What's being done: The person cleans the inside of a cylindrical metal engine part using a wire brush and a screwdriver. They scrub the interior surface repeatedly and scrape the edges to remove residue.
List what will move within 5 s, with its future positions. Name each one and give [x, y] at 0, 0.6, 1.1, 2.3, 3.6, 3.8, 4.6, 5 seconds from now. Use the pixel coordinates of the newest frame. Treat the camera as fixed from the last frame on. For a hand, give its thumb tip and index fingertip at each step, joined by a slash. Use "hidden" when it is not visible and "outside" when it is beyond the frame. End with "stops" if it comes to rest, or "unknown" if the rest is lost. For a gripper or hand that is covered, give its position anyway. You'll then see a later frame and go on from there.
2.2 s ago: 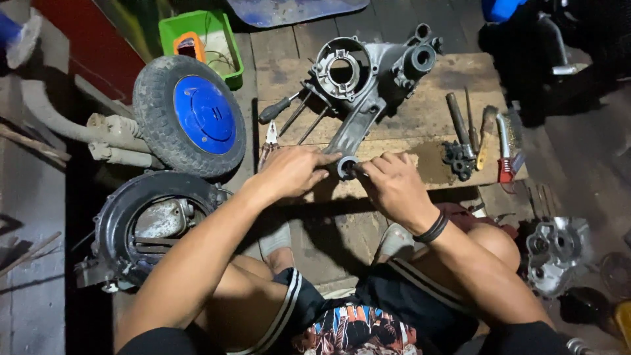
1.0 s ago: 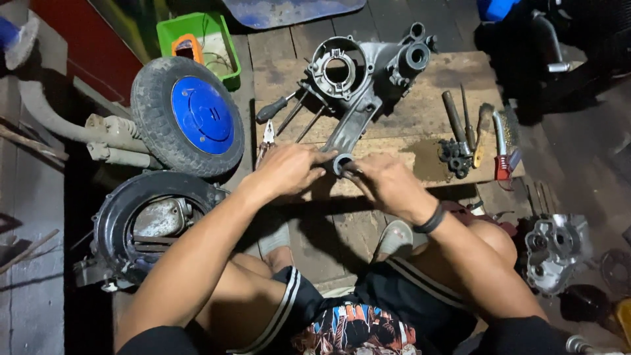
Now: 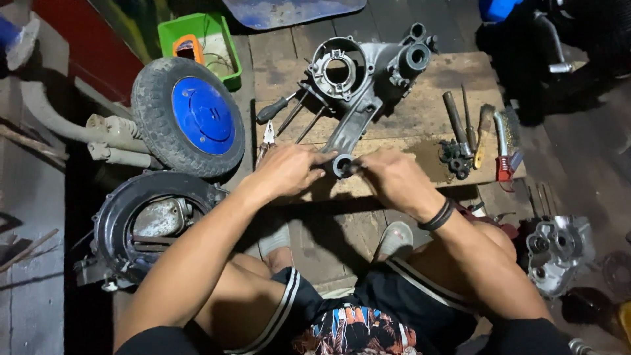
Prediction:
right hand: [364, 176]/[361, 172] [351, 184]/[350, 176] [354, 179]/[352, 175] [361, 170]/[358, 168] [364, 168]/[363, 164] [366, 173]/[360, 164] [356, 166]/[359, 163] [351, 169]/[353, 164]

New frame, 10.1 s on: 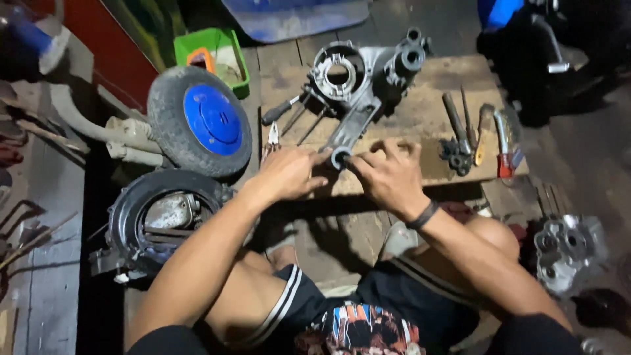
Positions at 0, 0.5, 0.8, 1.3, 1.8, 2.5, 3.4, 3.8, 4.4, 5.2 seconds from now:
thin metal scraping tool: [349, 163] [350, 160] [353, 160] [358, 159] [354, 164] [402, 149] [391, 152] [385, 156] [359, 154] [357, 161]
left hand: [326, 181]/[325, 157] [327, 184]/[327, 159] [327, 183]/[328, 158] [326, 183]/[322, 162] [323, 177]/[323, 153] [337, 188]/[330, 169] [332, 156]/[328, 146] [332, 157]/[327, 152] [332, 173]/[333, 153] [328, 168]/[327, 156]
right hand: [355, 165]/[356, 161] [367, 162]/[357, 156] [356, 168]/[356, 159] [352, 159]/[355, 158] [348, 167]/[344, 162] [402, 153]/[398, 147] [390, 160]/[387, 152] [384, 164]/[380, 155] [356, 159]/[350, 156] [349, 166]/[349, 163]

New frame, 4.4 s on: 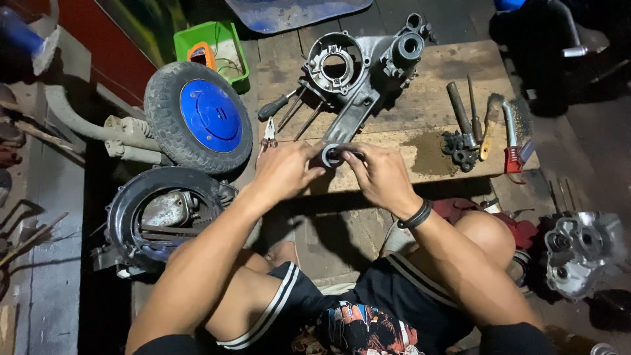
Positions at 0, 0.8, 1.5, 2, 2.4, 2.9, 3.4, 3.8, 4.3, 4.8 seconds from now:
thin metal scraping tool: [350, 152] [347, 159] [385, 127] [396, 138] [397, 125] [383, 126] [387, 144] [401, 152] [394, 149] [359, 165]
left hand: [322, 172]/[324, 150] [320, 166]/[320, 154] [316, 165]/[316, 149] [296, 151]/[299, 140] [328, 177]/[324, 165] [346, 175]/[334, 158] [323, 147]/[319, 144] [305, 148]/[298, 137] [310, 161]/[308, 147] [326, 174]/[323, 144]
right hand: [346, 158]/[340, 154] [339, 165]/[340, 161] [378, 134]/[379, 129] [403, 146]/[396, 140] [404, 130]/[396, 129] [390, 132]/[385, 127] [400, 148]/[398, 141] [400, 153]/[406, 145] [398, 151]/[397, 144] [355, 171]/[353, 163]

